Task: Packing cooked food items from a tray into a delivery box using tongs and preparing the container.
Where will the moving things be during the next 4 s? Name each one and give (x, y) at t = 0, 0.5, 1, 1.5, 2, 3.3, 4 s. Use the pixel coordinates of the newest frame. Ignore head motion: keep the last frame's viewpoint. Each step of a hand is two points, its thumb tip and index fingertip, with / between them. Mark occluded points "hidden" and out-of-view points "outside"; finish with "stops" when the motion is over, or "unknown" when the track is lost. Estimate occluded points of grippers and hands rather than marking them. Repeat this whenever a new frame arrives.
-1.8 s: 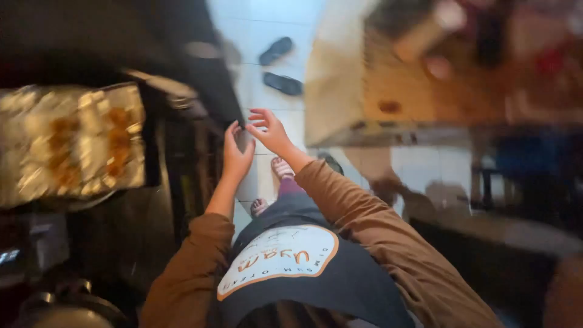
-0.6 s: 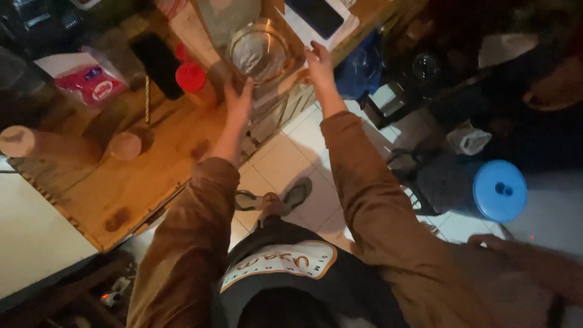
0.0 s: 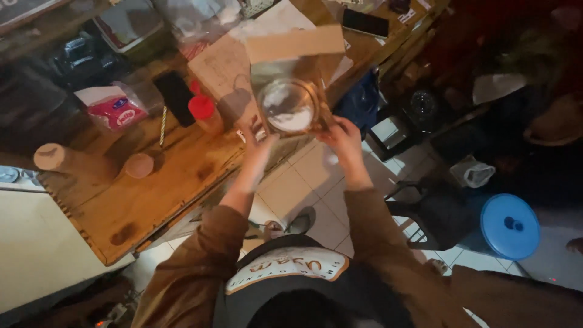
cardboard window box with foil liner: (291, 87) (228, 164) outside outside outside outside outside
left hand: (276, 132)/(249, 114) (222, 239)/(192, 208) outside outside outside outside outside
right hand: (330, 123)/(330, 116) (287, 190)/(286, 175) outside outside outside outside outside

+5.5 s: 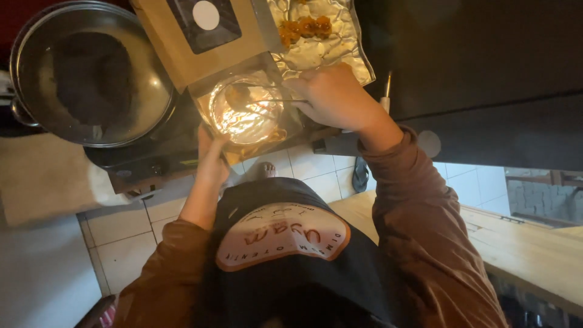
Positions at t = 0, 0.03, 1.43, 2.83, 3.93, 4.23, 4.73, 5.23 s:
cardboard window box with foil liner: (228, 73) (228, 73) (234, 73) (241, 71) (242, 78) (243, 76) stops
metal tongs with black handles: (271, 94) (270, 94) (339, 78) (355, 54) (299, 103) (372, 83) (350, 69) (348, 68)
golden dumpling: (237, 95) (235, 95) (238, 92) (244, 90) (245, 96) (247, 95) stops
golden dumpling: hidden hidden (313, 81) (308, 52) (270, 98) stops
left hand: (228, 134)/(213, 113) (227, 134)/(212, 114) (227, 137)/(218, 113) (233, 132)/(216, 113) (236, 139)/(223, 119) (236, 137)/(225, 117) (238, 138)/(226, 116) (241, 138)/(228, 115)
right hand: (297, 103)/(298, 90) (295, 103)/(296, 89) (347, 87)/(347, 73) (387, 65)/(374, 50) (324, 104)/(327, 98) (394, 95)/(388, 73) (371, 71)/(370, 68) (364, 70)/(361, 69)

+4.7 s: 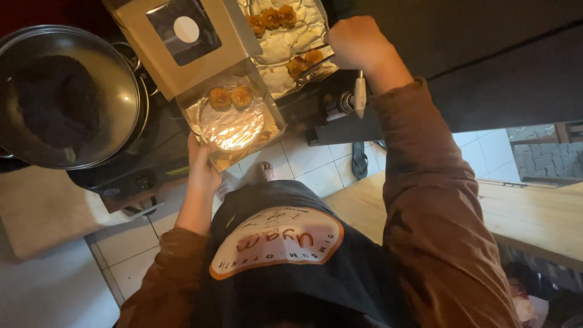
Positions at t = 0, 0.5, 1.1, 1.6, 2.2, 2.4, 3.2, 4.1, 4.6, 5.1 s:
cardboard window box with foil liner: (212, 78) (214, 76) (211, 70) (218, 67) (220, 68) (221, 68) (223, 68) (234, 63) (231, 63) (225, 62)
metal tongs with black handles: (320, 56) (318, 55) (349, 38) (264, 100) (264, 108) (264, 108) (334, 64) (333, 53) (331, 55) (344, 48)
golden dumpling: (220, 98) (222, 96) (220, 89) (225, 85) (228, 86) (228, 86) (232, 85) (240, 81) (237, 80) (231, 79)
golden dumpling: (241, 97) (244, 93) (242, 85) (248, 81) (251, 83) (251, 83) (254, 84) (262, 81) (258, 80) (253, 78)
golden dumpling: (297, 66) (293, 67) (305, 30) (221, 110) (215, 117) (217, 117) (223, 107) (231, 99) (229, 98) (223, 98)
golden dumpling: (313, 59) (313, 59) (313, 59) (313, 59) (313, 59) (313, 59) (313, 60) (308, 56) (307, 56) (309, 39)
left hand: (214, 142)/(202, 121) (218, 142)/(204, 120) (219, 136)/(204, 114) (225, 133)/(210, 112) (224, 133)/(207, 116) (225, 134)/(209, 118) (228, 133)/(214, 113) (234, 128)/(220, 107) (232, 129)/(220, 107) (227, 127)/(216, 105)
right hand: (341, 55)/(340, 51) (334, 54)/(332, 53) (373, 48)/(367, 30) (290, 103)/(294, 101) (289, 118)/(280, 102) (289, 119)/(278, 101) (353, 68)/(362, 61) (347, 57)/(348, 53) (348, 61)/(344, 54) (361, 60)/(359, 50)

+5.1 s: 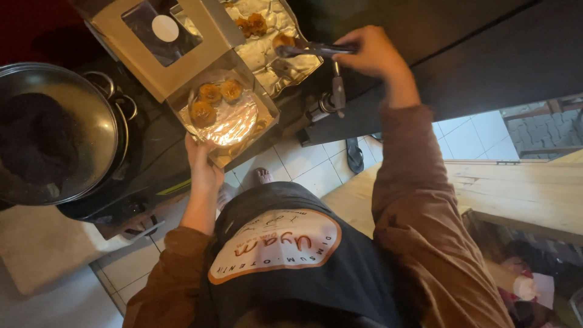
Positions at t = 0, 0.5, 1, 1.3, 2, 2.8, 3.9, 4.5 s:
cardboard window box with foil liner: (200, 77) (208, 74) (201, 79) (197, 81) (149, 91) (146, 84) (160, 74) (174, 72)
metal tongs with black handles: (319, 48) (274, 109) (245, 126) (246, 127) (268, 40) (234, 31) (270, 51) (297, 29)
golden dumpling: (210, 93) (216, 91) (213, 96) (209, 98) (167, 106) (162, 98) (175, 90) (187, 89)
golden dumpling: (231, 89) (238, 89) (235, 93) (231, 94) (189, 99) (185, 91) (198, 86) (208, 87)
golden dumpling: (202, 113) (207, 112) (205, 117) (201, 119) (162, 128) (157, 121) (169, 113) (179, 109)
golden dumpling: (283, 44) (233, 126) (212, 140) (207, 144) (177, 146) (175, 140) (184, 131) (193, 128)
golden dumpling: hidden hidden hidden hidden (211, 56) (219, 50) (244, 64) (251, 33)
left hand: (211, 141)/(198, 121) (216, 139)/(199, 120) (211, 145)/(194, 126) (207, 148)/(192, 130) (174, 161)/(161, 139) (170, 151)/(154, 129) (181, 143)/(166, 120) (191, 138)/(176, 119)
right hand: (337, 59)/(334, 49) (300, 109)/(288, 105) (273, 129)/(262, 115) (276, 130)/(263, 112) (292, 56)/(286, 29) (248, 28)/(255, 19) (281, 53)/(279, 46) (320, 36)/(315, 26)

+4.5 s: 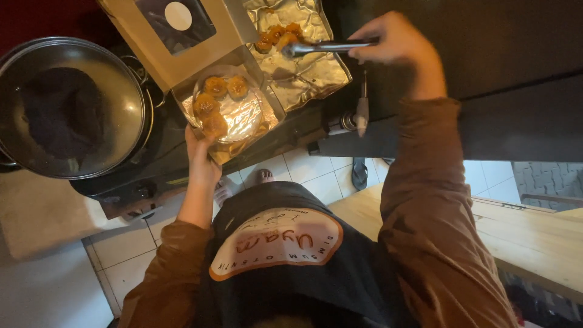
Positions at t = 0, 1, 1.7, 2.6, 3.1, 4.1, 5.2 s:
metal tongs with black handles: (332, 46) (267, 123) (313, 61) (286, 31) (300, 40) (263, 102) (258, 101)
golden dumpling: (237, 87) (247, 96) (239, 99) (233, 92) (232, 91) (229, 90) (233, 94)
golden dumpling: (214, 125) (219, 131) (211, 136) (209, 130) (208, 128) (209, 131) (211, 131)
golden dumpling: (288, 43) (238, 146) (237, 142) (235, 137) (235, 133) (238, 132) (239, 135)
golden dumpling: (264, 42) (264, 42) (264, 42) (265, 39) (274, 49) (234, 118) (248, 116)
left hand: (212, 135)/(199, 114) (215, 146)/(205, 120) (206, 147)/(198, 124) (210, 139)/(198, 117) (209, 137)/(195, 118) (210, 141)/(190, 123) (211, 141)/(191, 122)
right hand: (355, 56)/(350, 45) (291, 112)/(305, 107) (347, 75)/(324, 46) (303, 31)/(302, 22) (318, 40)/(313, 34) (288, 98)/(304, 92) (307, 86)/(301, 99)

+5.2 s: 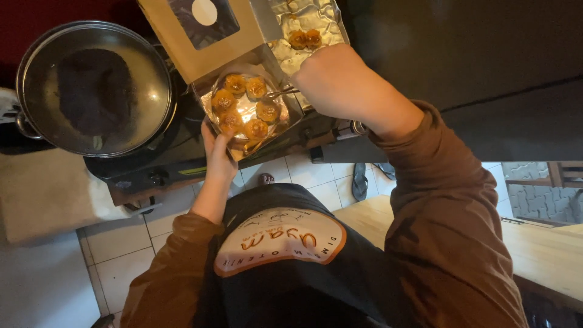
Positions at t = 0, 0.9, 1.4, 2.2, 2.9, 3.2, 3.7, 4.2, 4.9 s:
cardboard window box with foil liner: (228, 66) (204, 48) (213, 32) (218, 31) (209, 31) (207, 31) (194, 30) (209, 37) (210, 36)
metal tongs with black handles: (284, 92) (272, 66) (325, 45) (313, 45) (334, 33) (272, 59) (252, 68) (253, 70) (266, 64)
golden dumpling: (235, 85) (209, 68) (215, 54) (221, 52) (212, 52) (210, 53) (199, 55) (211, 61) (216, 60)
golden dumpling: (256, 87) (231, 73) (238, 61) (242, 59) (234, 59) (230, 56) (222, 57) (234, 66) (237, 64)
golden dumpling: (223, 102) (194, 84) (198, 68) (205, 67) (197, 68) (196, 69) (185, 71) (199, 76) (201, 75)
golden dumpling: (231, 122) (200, 106) (200, 91) (207, 89) (202, 91) (202, 93) (193, 95) (204, 99) (205, 97)
golden dumpling: (256, 129) (225, 118) (225, 107) (231, 104) (227, 104) (227, 105) (219, 107) (227, 115) (228, 114)
golden dumpling: (267, 110) (242, 105) (244, 95) (249, 94) (245, 92) (246, 92) (236, 94) (245, 104) (246, 104)
golden dumpling: (298, 39) (298, 39) (298, 39) (295, 49) (272, 28) (222, 60) (218, 68) (229, 80) (234, 78)
left hand: (231, 131)/(212, 112) (192, 114)/(186, 92) (193, 101)/(189, 81) (200, 97)/(194, 77) (198, 100)/(190, 78) (195, 101)/(184, 80) (188, 102)/(175, 80) (200, 111)/(185, 89) (198, 108)/(191, 84)
right hand: (332, 81)/(325, 93) (307, 68)/(309, 72) (339, 56)/(343, 51) (326, 48)/(327, 34) (368, 53)/(360, 26) (297, 66)/(298, 55) (285, 71)/(298, 75) (279, 70)/(293, 62) (300, 64)/(304, 60)

